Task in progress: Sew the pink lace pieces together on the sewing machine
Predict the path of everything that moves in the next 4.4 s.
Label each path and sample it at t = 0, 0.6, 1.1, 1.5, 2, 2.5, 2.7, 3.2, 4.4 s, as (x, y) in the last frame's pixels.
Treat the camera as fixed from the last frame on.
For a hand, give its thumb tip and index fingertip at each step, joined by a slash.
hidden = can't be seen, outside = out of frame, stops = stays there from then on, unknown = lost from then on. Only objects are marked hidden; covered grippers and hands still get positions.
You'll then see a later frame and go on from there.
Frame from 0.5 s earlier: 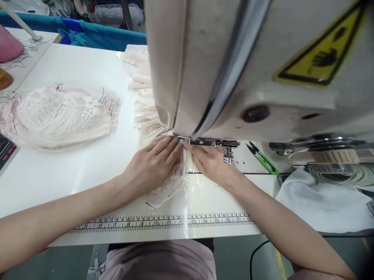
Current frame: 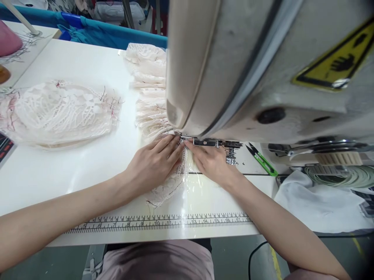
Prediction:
pale pink lace piece: (168, 171) (168, 168) (165, 162) (169, 160) (168, 157) (170, 156) (170, 155) (167, 151) (168, 145)
left hand: (181, 159)/(184, 145) (182, 157)/(185, 144) (161, 202)/(166, 195) (178, 190)/(171, 179) (173, 169)/(171, 173) (172, 169)/(182, 163) (174, 167)/(182, 162) (169, 163)/(175, 158) (173, 160)/(181, 147)
right hand: (196, 149)/(186, 143) (198, 150)/(187, 145) (197, 167)/(184, 168) (190, 170)/(186, 169) (188, 167)/(184, 170) (190, 166)/(184, 168) (190, 165)/(184, 165) (186, 165)/(178, 165) unknown

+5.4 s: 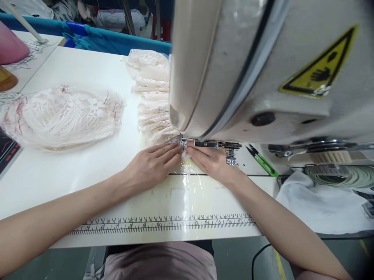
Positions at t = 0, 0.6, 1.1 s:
right hand: (192, 153)/(184, 150) (187, 157)/(180, 155) (186, 161)/(178, 163)

